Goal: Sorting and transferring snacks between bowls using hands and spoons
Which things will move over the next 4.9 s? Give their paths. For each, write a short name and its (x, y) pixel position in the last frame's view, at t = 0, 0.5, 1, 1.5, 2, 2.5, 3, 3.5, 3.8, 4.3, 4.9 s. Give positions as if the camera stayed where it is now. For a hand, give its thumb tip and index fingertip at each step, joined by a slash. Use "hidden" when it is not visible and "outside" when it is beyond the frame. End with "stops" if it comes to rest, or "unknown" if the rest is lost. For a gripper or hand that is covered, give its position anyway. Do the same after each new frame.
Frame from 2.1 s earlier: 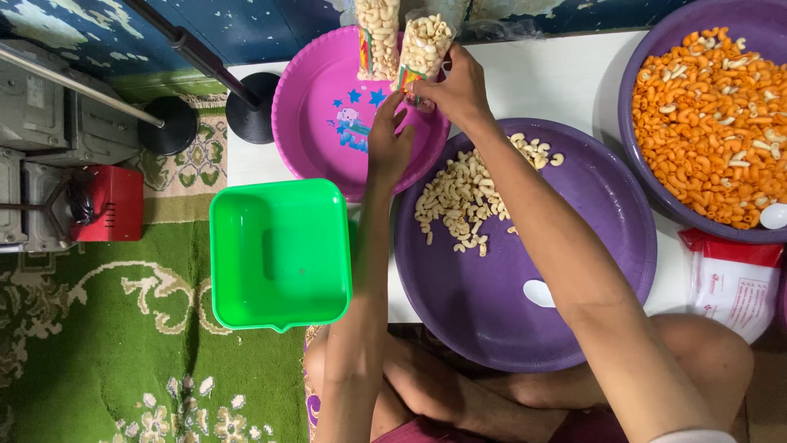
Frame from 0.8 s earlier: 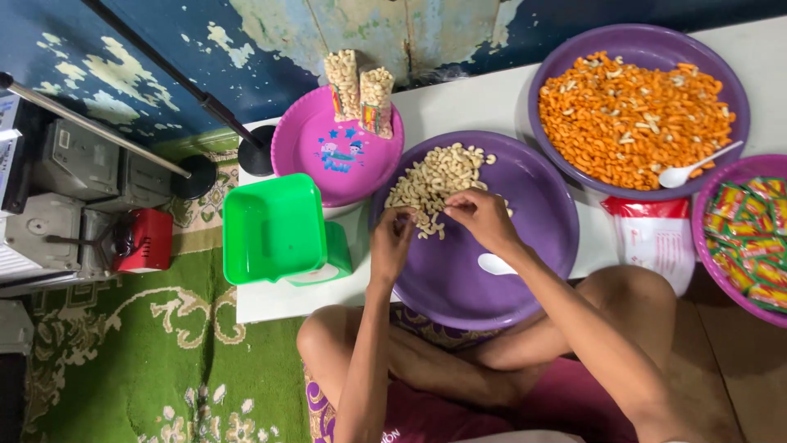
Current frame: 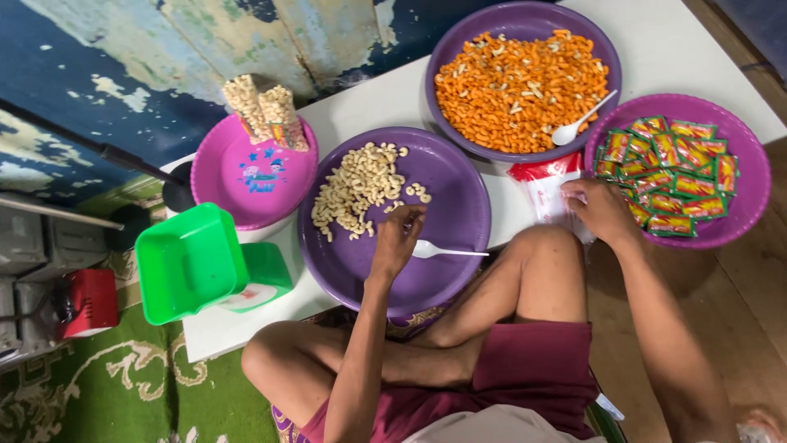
small white plastic spoon: (438, 251) (438, 251) (444, 251) (444, 238) (452, 218) (451, 206) (486, 137) (505, 94) (506, 97) (513, 99) (503, 92)
long white plastic spoon: (578, 124) (578, 124) (578, 124) (578, 124) (580, 125) (594, 126) (604, 82) (570, 58) (572, 66) (575, 73) (569, 77)
left hand: (421, 219)/(425, 211) (464, 214)/(469, 206) (464, 263)/(464, 242) (455, 241)/(458, 232) (459, 192)/(452, 194) (454, 179)/(460, 178) (496, 110)/(495, 115) (513, 70)/(513, 72) (513, 72)/(513, 74) (516, 81)/(516, 79) (504, 69)/(506, 70)
right hand: (570, 200)/(563, 188) (566, 213)/(555, 192) (556, 204)/(549, 191) (555, 193)/(553, 193) (613, 101)/(617, 100) (622, 85)/(630, 93) (630, 70)/(624, 65) (604, 38)/(594, 48) (604, 56)/(595, 61) stops

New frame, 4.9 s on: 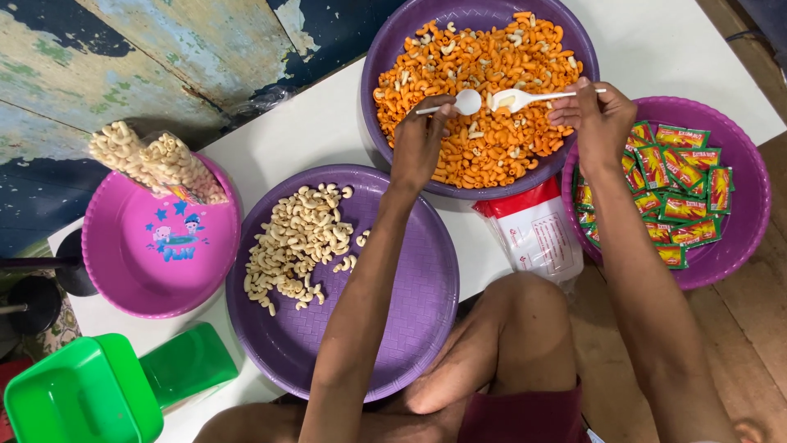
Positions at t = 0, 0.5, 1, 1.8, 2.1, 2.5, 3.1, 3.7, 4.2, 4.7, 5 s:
small white plastic spoon: (454, 106) (450, 99) (460, 100) (459, 127) (459, 126) (449, 123) (450, 122) (446, 127) (454, 127) (403, 151) (334, 222)
long white plastic spoon: (531, 97) (533, 93) (520, 97) (520, 113) (528, 112) (527, 120) (514, 119) (507, 124) (513, 131) (501, 143) (428, 220)
left hand: (448, 105)/(452, 98) (447, 100)/(450, 95) (454, 102)/(462, 93) (455, 126)/(464, 124) (455, 126)/(462, 123) (446, 122)/(452, 122) (446, 118)/(454, 119) (441, 123)/(449, 124) (446, 128)/(456, 126) (388, 152)/(401, 149) (312, 212)/(331, 217)
right hand: (580, 77)/(565, 88) (584, 73)/(566, 87) (566, 80)/(552, 89) (571, 97)/(554, 106) (585, 94)/(568, 104) (577, 95)/(563, 107) (565, 99)/(548, 108) (555, 102)/(540, 112) (571, 108)/(556, 119) (558, 122)/(543, 132) (470, 193)/(459, 204)

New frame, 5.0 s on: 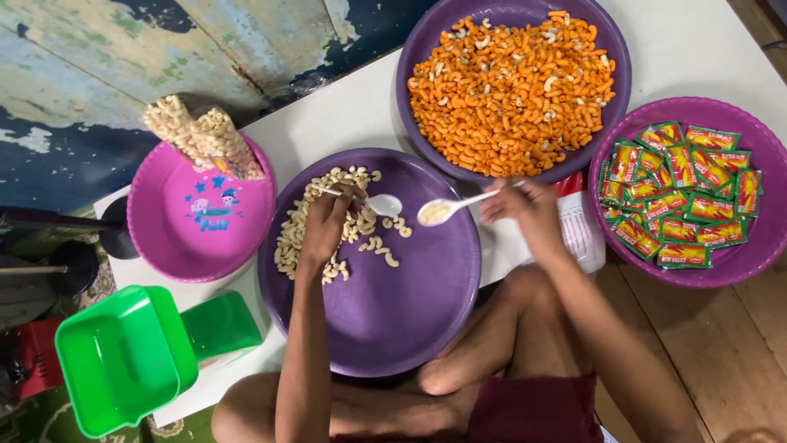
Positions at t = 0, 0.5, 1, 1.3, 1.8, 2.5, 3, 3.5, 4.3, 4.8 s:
small white plastic spoon: (368, 201) (344, 153) (404, 87) (412, 92) (415, 85) (414, 89) (420, 77) (411, 79) (407, 70) (412, 80)
long white plastic spoon: (456, 206) (481, 113) (466, 95) (486, 90) (471, 71) (463, 73) (468, 72) (460, 69) (463, 60) (455, 69)
left hand: (348, 190)/(364, 196) (350, 147)/(364, 145) (401, 90)/(407, 83) (408, 96)/(413, 89) (412, 83)/(419, 82) (410, 88)/(417, 84) (412, 82)/(422, 72) (409, 83)/(413, 74) (402, 78)/(409, 67) (405, 85)/(414, 76)
right hand: (499, 180)/(488, 191) (518, 105)/(500, 112) (482, 109)/(470, 105) (518, 90)/(507, 96) (499, 55)/(487, 59) (493, 56)/(481, 62) (507, 53)/(496, 60) (489, 56)/(478, 58) (495, 49)/(485, 49) (487, 54)/(476, 56)

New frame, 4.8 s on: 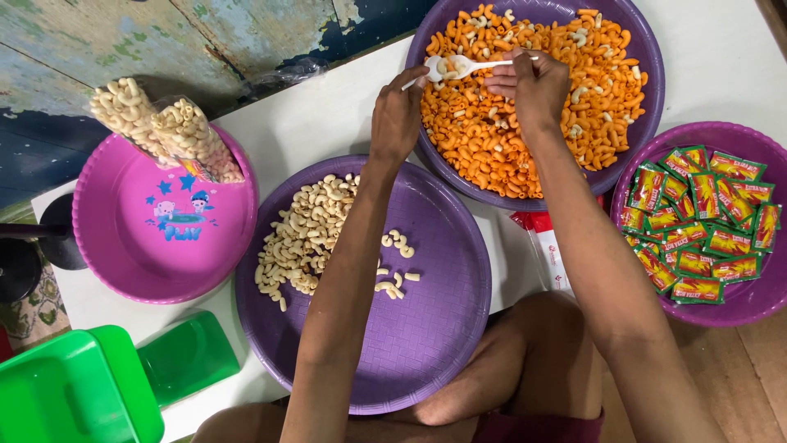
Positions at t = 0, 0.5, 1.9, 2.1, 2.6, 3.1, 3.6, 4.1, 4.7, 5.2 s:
small white plastic spoon: (425, 75) (444, 117) (436, 124) (433, 123) (427, 113) (430, 116) (438, 103) (402, 163) (345, 279) (444, 165)
long white plastic spoon: (476, 65) (506, 110) (505, 100) (504, 102) (500, 106) (486, 106) (497, 100) (488, 141) (473, 219) (562, 170)
left hand: (418, 81)/(428, 70) (432, 122)/(449, 115) (434, 127)/(441, 123) (433, 121)/(433, 120) (422, 108)/(428, 107) (424, 107)/(431, 108) (423, 98)/(441, 103) (376, 160)/(401, 159) (334, 300)/(349, 285) (434, 162)/(448, 166)
right hand: (516, 52)/(502, 52) (567, 92)/(549, 96) (556, 85)/(537, 91) (542, 85)/(530, 92) (539, 86)/(530, 92) (515, 93)/(504, 94) (555, 87)/(536, 91) (548, 125)/(529, 127) (528, 228)/(509, 223) (612, 161)/(595, 163)

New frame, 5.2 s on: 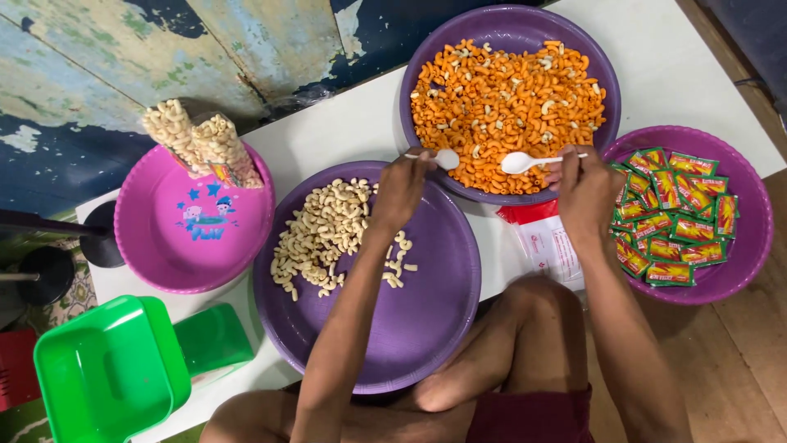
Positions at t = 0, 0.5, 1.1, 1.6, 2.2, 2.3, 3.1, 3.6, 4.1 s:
small white plastic spoon: (435, 159) (439, 134) (462, 132) (438, 111) (452, 124) (455, 127) (438, 128) (441, 129) (472, 132)
long white plastic spoon: (534, 161) (541, 130) (521, 127) (518, 105) (510, 124) (520, 126) (538, 127) (539, 127) (536, 135)
left hand: (427, 155)/(439, 161) (436, 132)/(443, 142) (453, 132)/(465, 128) (435, 111)/(443, 109) (440, 118)/(451, 130) (443, 122)/(458, 127) (428, 123)/(435, 124) (430, 122)/(440, 124) (467, 129)/(472, 131)
right hand: (572, 151)/(560, 155) (564, 121)/(555, 123) (564, 127)/(547, 125) (541, 106)/(529, 105) (556, 115)/(540, 119) (570, 120)/(553, 122) (585, 113)/(571, 120) (585, 116)/(570, 121) (571, 125)/(560, 129)

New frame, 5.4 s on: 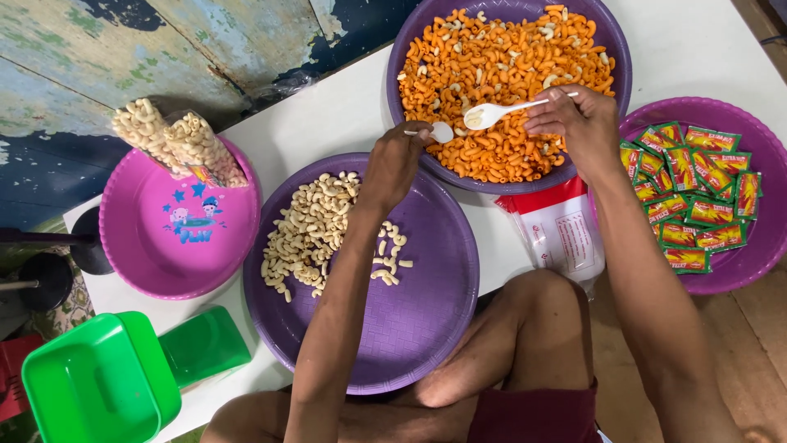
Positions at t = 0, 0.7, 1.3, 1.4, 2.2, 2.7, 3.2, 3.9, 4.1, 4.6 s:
small white plastic spoon: (432, 133) (435, 135) (418, 121) (407, 119) (430, 108) (434, 105) stops
long white plastic spoon: (503, 110) (495, 109) (493, 122) (498, 114) (503, 94) (499, 95) (489, 96) (498, 93) (493, 92) (491, 91)
left hand: (424, 130)/(432, 131) (416, 129)/(430, 129) (387, 119)/(411, 119) (379, 114)/(401, 114) (424, 100)/(433, 107) (426, 98)/(434, 99) (430, 98)/(438, 108) (428, 100)/(435, 102) stops
right hand: (553, 91)/(536, 96) (533, 89)/(523, 99) (544, 100)/(529, 107) (552, 95)/(536, 100) (537, 69)/(527, 76) (539, 75)/(529, 82) (507, 75)/(503, 83) (536, 77)/(527, 78) (512, 79)/(507, 102) (527, 77)/(516, 81)

